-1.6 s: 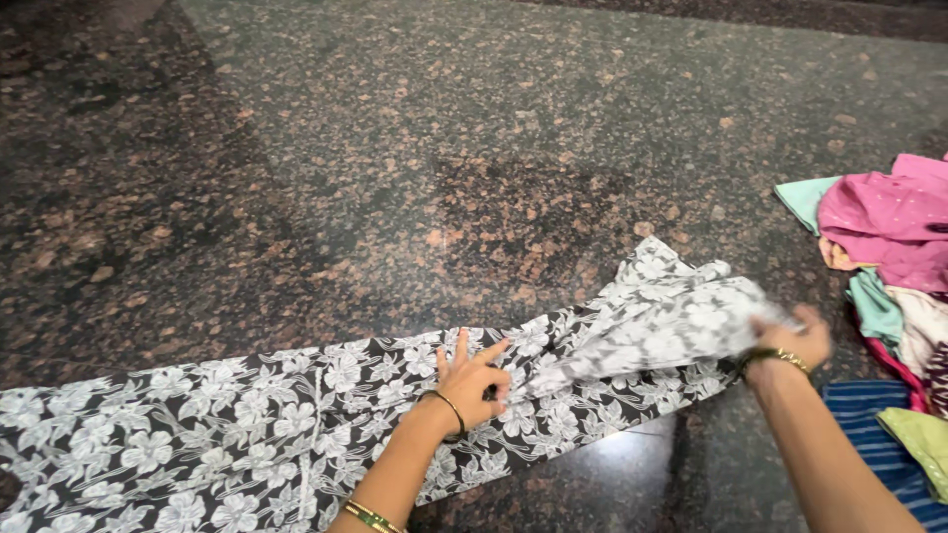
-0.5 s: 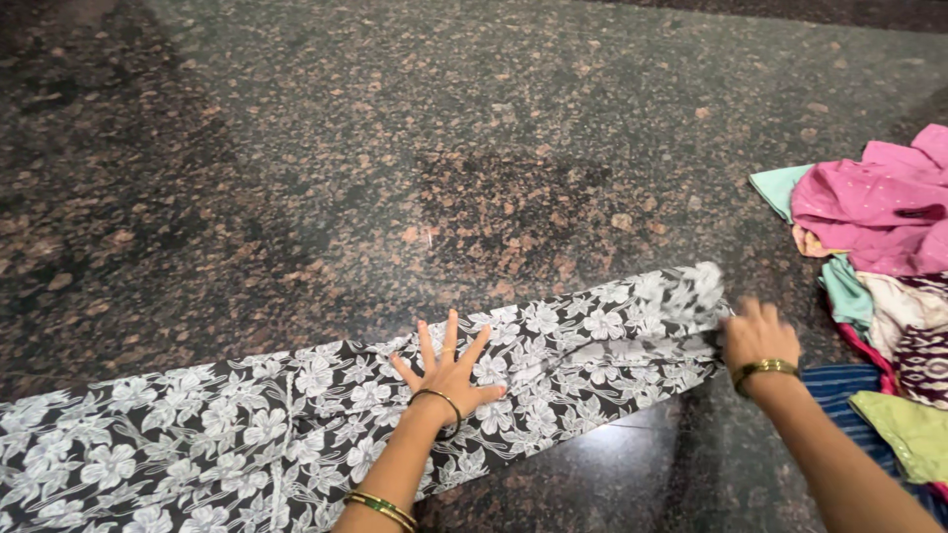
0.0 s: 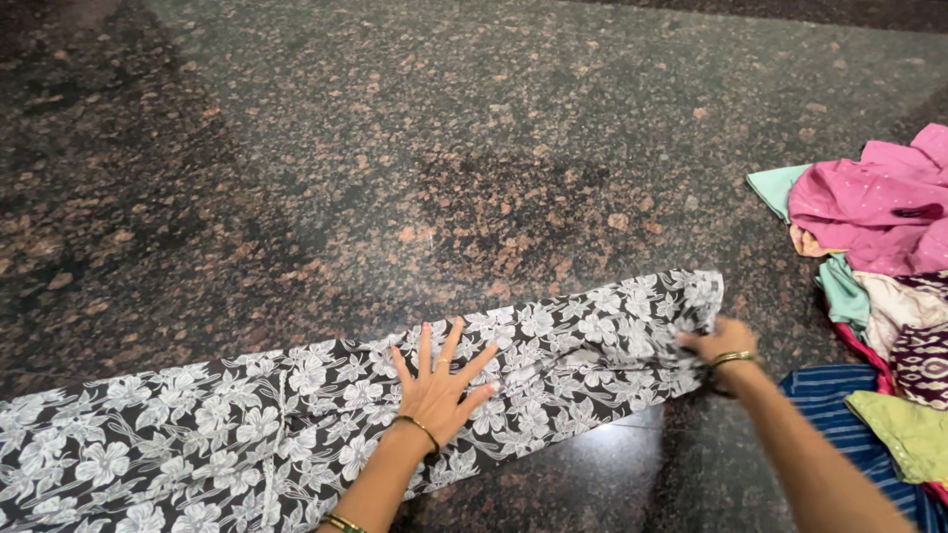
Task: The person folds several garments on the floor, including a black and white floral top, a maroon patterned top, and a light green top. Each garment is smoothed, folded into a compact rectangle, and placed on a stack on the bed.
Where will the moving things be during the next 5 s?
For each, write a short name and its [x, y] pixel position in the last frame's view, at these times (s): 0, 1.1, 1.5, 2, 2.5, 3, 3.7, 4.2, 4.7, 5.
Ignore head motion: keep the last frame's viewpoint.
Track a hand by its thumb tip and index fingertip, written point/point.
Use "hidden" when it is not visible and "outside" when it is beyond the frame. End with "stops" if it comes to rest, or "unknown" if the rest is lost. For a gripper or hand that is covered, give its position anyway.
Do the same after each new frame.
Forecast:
black and white floral top: [363, 422] [384, 384] [397, 383] [333, 416] [321, 414] [422, 393] [363, 437] [337, 433] [338, 417] [363, 309]
left hand: [493, 389]/[493, 350] [446, 401]/[437, 341] [565, 395]/[550, 342] [290, 336]/[351, 341] [320, 389]/[287, 354] [435, 447]/[431, 395] [260, 461]/[247, 428] [192, 505]/[170, 447] [242, 425]/[282, 420] [202, 289]/[315, 266]
right hand: [686, 338]/[719, 332] [707, 356]/[771, 395] [733, 312]/[741, 304] [421, 409]/[430, 369] [528, 372]/[556, 336] [618, 312]/[630, 306] [316, 465]/[304, 436] [359, 473]/[350, 410] [400, 418]/[392, 389] [419, 431]/[328, 393]

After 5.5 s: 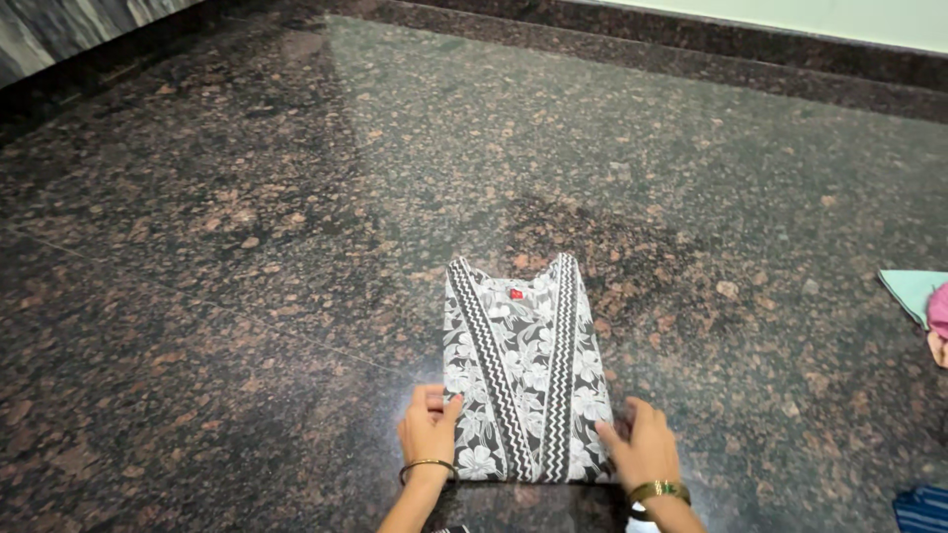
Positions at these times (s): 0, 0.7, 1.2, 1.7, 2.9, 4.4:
black and white floral top: [523, 378] [511, 396] [520, 413] [501, 407] hidden hidden
left hand: [458, 403]/[443, 400] [473, 441]/[451, 406] [479, 454]/[440, 413] [461, 405]/[425, 402] unknown
right hand: [597, 427]/[619, 407] [590, 459]/[600, 425] outside/[583, 512] [575, 416]/[584, 406] unknown

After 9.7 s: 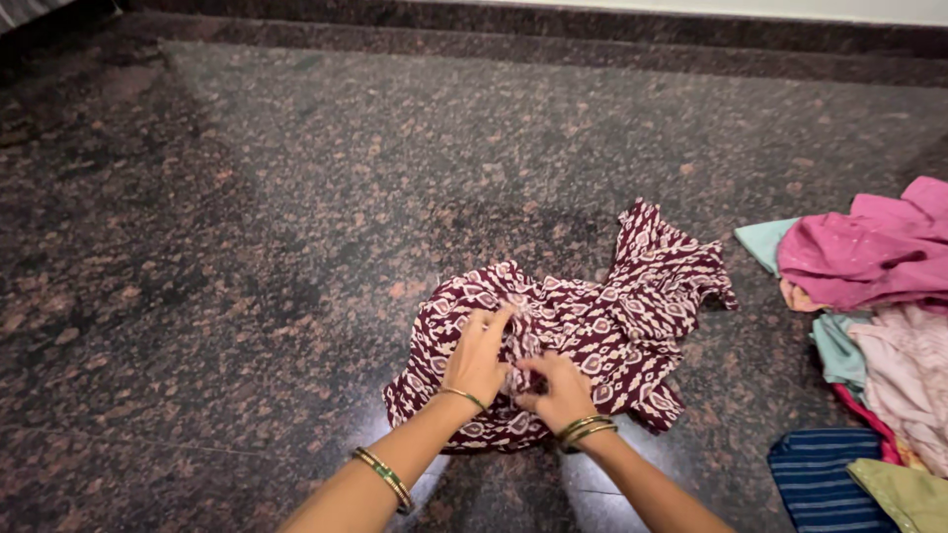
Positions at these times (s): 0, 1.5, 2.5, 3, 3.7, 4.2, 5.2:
maroon patterned top: [555, 338] [601, 353] [658, 383] [688, 372] [680, 381] [717, 355] [664, 383]
left hand: [501, 367]/[513, 307] [472, 376]/[498, 358] [595, 354]/[580, 322] [640, 450]/[650, 403] [636, 400]/[630, 392] [632, 306]/[609, 280] [746, 239]/[742, 281]
right hand: [514, 384]/[522, 353] [619, 408]/[619, 383] [786, 384]/[772, 387] [827, 376]/[833, 371] [843, 412]/[849, 405] [911, 328]/[899, 326] [774, 330]/[757, 315]

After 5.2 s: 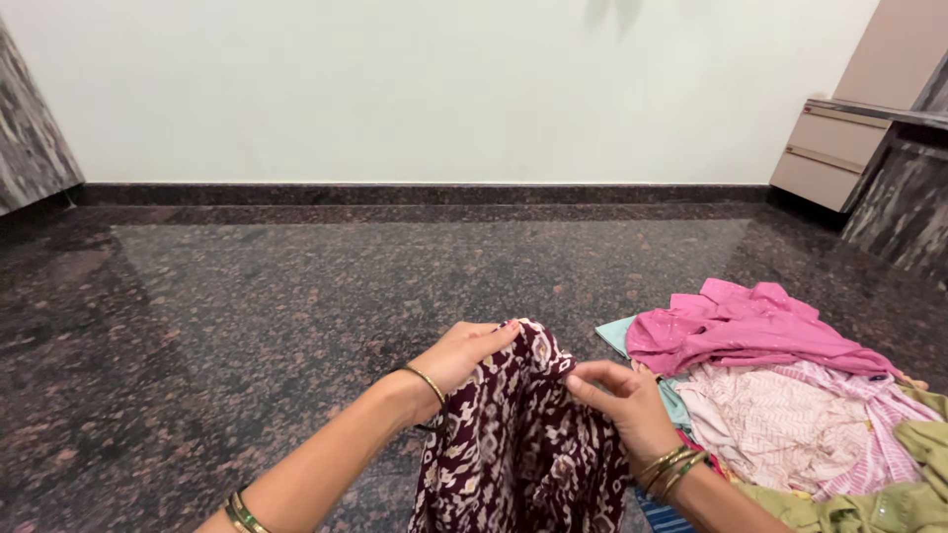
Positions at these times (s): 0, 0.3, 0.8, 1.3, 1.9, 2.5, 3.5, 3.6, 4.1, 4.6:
maroon patterned top: [518, 437] [517, 449] [532, 451] [559, 466] [538, 394] [536, 322] [518, 316] [519, 196] [481, 283] [460, 383]
left hand: [515, 327]/[531, 353] [526, 324]/[548, 348] [519, 311]/[544, 313] [554, 385]/[548, 367] [408, 241]/[407, 243] [376, 156]/[383, 131] [384, 65]/[415, 98] [365, 6]/outside [333, 286]/[345, 274] [307, 429]/[306, 434]
right hand: [570, 385]/[565, 378] [563, 385]/[545, 385] [612, 360]/[588, 372] [622, 336]/[580, 371] [664, 378]/[672, 315] [844, 160]/[807, 125] [725, 120]/[694, 94] [771, 58]/[753, 22] [617, 362]/[590, 327] [516, 519]/[504, 497]

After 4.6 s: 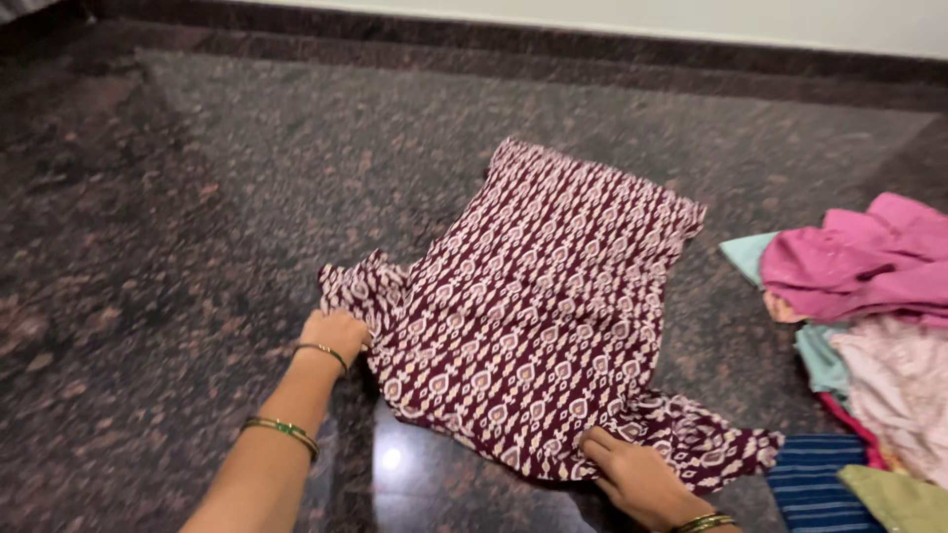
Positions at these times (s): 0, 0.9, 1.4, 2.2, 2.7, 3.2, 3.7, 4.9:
maroon patterned top: [541, 311] [358, 431] [473, 446] [460, 475] [457, 468] [458, 407] [454, 425] [405, 447]
left hand: [359, 339]/[358, 343] [290, 420]/[250, 398] [399, 446]/[369, 414] outside outside [180, 467]/[163, 466] outside outside
right hand: [599, 482]/[585, 452] [530, 435]/[562, 417] [702, 429]/[708, 438] outside [755, 529]/[746, 532] [670, 449]/[680, 432] [612, 475]/[607, 431] [385, 423]/[368, 439]

